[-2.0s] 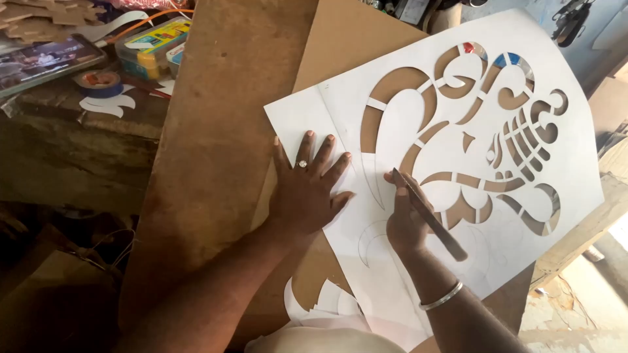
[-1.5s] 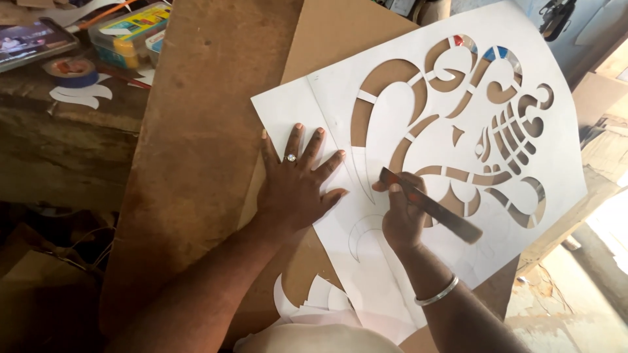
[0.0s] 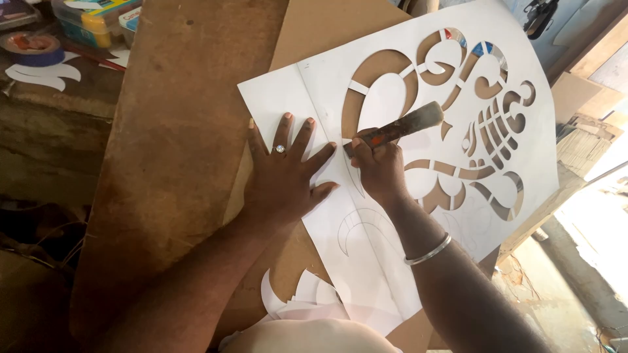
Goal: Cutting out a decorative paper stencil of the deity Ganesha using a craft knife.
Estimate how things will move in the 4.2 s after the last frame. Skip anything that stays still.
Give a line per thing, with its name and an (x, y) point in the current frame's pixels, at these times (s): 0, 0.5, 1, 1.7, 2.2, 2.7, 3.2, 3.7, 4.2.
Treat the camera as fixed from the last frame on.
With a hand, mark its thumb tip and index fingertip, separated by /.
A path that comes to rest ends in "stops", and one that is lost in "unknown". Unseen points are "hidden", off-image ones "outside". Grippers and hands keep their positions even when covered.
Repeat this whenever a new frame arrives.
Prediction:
long flat metal craft knife: (394, 129) (394, 130) (385, 120) (379, 115) (377, 117) (377, 121) (376, 127) (374, 133) (374, 140)
right hand: (358, 141)/(355, 143) (358, 141)/(354, 144) (353, 137)/(348, 140) (351, 141)/(351, 155) (345, 143)/(354, 162) (347, 149)/(353, 163) (350, 153)/(352, 164) (349, 160)/(355, 171) (354, 169)/(355, 174)

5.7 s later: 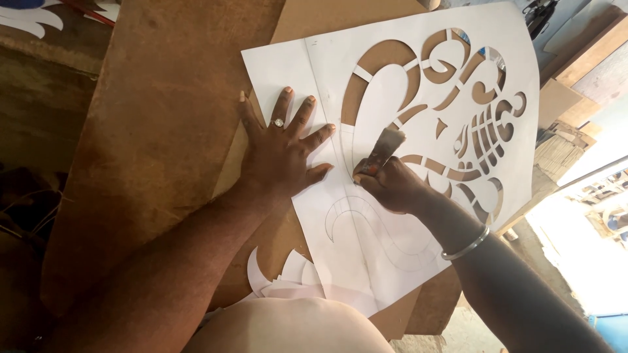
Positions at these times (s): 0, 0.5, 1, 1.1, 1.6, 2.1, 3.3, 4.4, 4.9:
long flat metal craft knife: (379, 155) (377, 162) (398, 118) (398, 116) (391, 107) (380, 142) (408, 124) (400, 118) (397, 125)
left hand: (330, 170)/(328, 128) (328, 170)/(328, 129) (330, 169)/(333, 125) (331, 168)/(334, 125) (331, 169)/(334, 127) (330, 171)/(334, 128) (338, 170)/(341, 129) stops
right hand: (358, 179)/(358, 179) (358, 183)/(358, 179) (360, 127)/(352, 135) (359, 127)/(352, 138) (354, 124)/(350, 132) (355, 166)/(358, 177) (369, 130)/(362, 136) (363, 132)/(359, 146) (360, 143)/(360, 159)

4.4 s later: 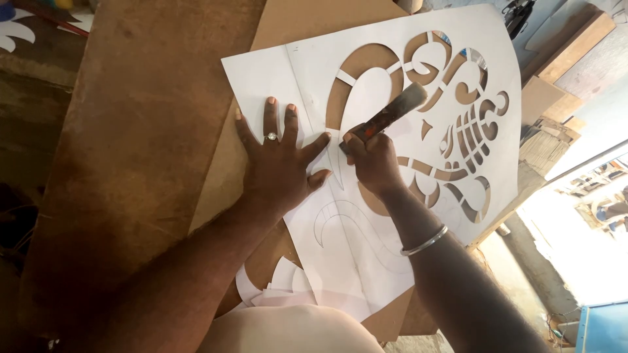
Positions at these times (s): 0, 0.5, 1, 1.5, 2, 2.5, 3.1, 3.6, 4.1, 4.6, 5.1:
long flat metal craft knife: (384, 118) (381, 125) (379, 139) (377, 151) (377, 155) (371, 154) (394, 142) (392, 127) (378, 149) (390, 167) (394, 178)
left hand: (327, 176)/(326, 135) (328, 176)/(326, 133) (328, 176)/(326, 135) (327, 176)/(325, 136) (328, 175)/(326, 135) (327, 175)/(325, 134) (328, 176)/(327, 133) (329, 175)/(328, 133) (329, 174)/(328, 133) (329, 174)/(326, 129) (334, 175)/(334, 125)
right hand: (348, 136)/(346, 149) (347, 147)/(348, 162) (345, 161)/(349, 174) (347, 172)/(350, 185) (350, 178)/(357, 194) (350, 182)/(359, 195) (357, 150)/(351, 151) (353, 133)/(347, 139) (350, 173)/(353, 184) (352, 182)/(350, 186) (353, 185)/(351, 181)

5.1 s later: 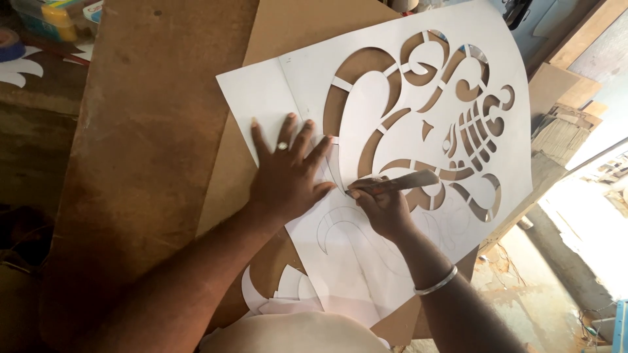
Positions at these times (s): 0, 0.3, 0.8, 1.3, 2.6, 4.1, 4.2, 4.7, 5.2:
long flat metal craft knife: (394, 183) (401, 196) (406, 198) (405, 197) (420, 192) stops
tapered white paper cutout: (335, 166) (337, 169) (341, 173) (338, 171) (363, 191) (371, 186) stops
left hand: (333, 186)/(328, 136) (334, 171)/(333, 138) (338, 149)/(333, 156) (337, 142)/(333, 149) (354, 204)/(355, 187) (345, 187)/(351, 184) (345, 187)/(352, 186) (344, 190)/(350, 186) (342, 192)/(350, 186)
right hand: (353, 193)/(351, 190) (359, 195)/(357, 191) (365, 194)/(363, 189) (364, 193)/(362, 189) (381, 190)/(376, 187) stops

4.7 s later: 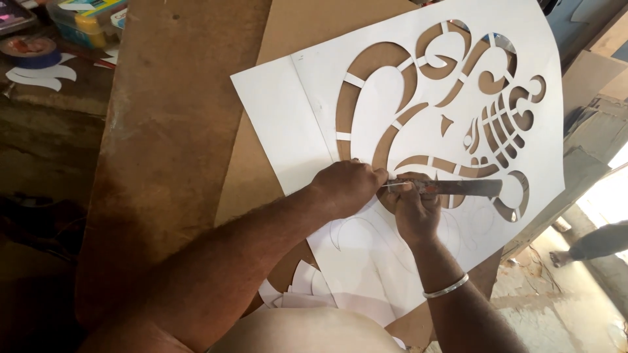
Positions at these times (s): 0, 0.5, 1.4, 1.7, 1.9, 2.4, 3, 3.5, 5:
long flat metal craft knife: (446, 187) (444, 189) (443, 190) (443, 192) (442, 196) (442, 196) (523, 288) (541, 283) hidden
white paper Ganesha stencil sheet: (410, 147) (410, 147) (410, 147) (407, 152) (407, 154) (405, 153) (396, 157) (394, 155) (316, 103)
tapered white paper cutout: (394, 184) (393, 183) (284, 281) hidden hidden hidden hidden hidden hidden
left hand: (365, 186)/(370, 181) (362, 187)/(370, 182) (293, 256)/(293, 244) (310, 240)/(290, 208) (303, 228)/(281, 206) (304, 222)/(304, 233) (287, 224)/(288, 234) (294, 222)/(294, 229) (249, 254)/(262, 259)
right hand: (407, 183)/(401, 180) (406, 184)/(399, 181) (405, 187)/(400, 182) (404, 189)/(401, 184) (404, 194)/(400, 190) (404, 192)/(400, 186) (473, 270)/(478, 259) (495, 256)/(502, 241) (528, 84)/(543, 81)

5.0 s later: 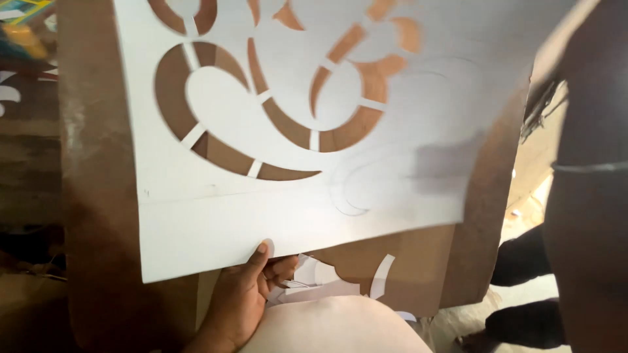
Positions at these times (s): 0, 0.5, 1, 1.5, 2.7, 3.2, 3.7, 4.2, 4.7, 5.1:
long flat metal craft knife: hidden (509, 153) (491, 178) (497, 197) (557, 211) (514, 219) (497, 187) (433, 157) (422, 152) (413, 141)
white paper Ganesha stencil sheet: (304, 64) (319, 67) (305, 92) (305, 92) (328, 97) (330, 96) (336, 90) (342, 86) stops
left hand: (265, 242)/(280, 243) (281, 218)/(298, 214) (327, 262)/(339, 261) (361, 203)/(357, 170) (356, 214)/(358, 172) (362, 193)/(362, 144) (368, 192)/(367, 138) (367, 191)/(364, 136) stops
right hand: outside (455, 127)/(443, 118) (443, 154)/(437, 142) (448, 166)/(444, 155) (514, 197)/(495, 195) (477, 221)/(462, 222) (442, 187)/(436, 173) (392, 169)/(390, 167) (388, 168)/(385, 168) (386, 163)/(390, 172)

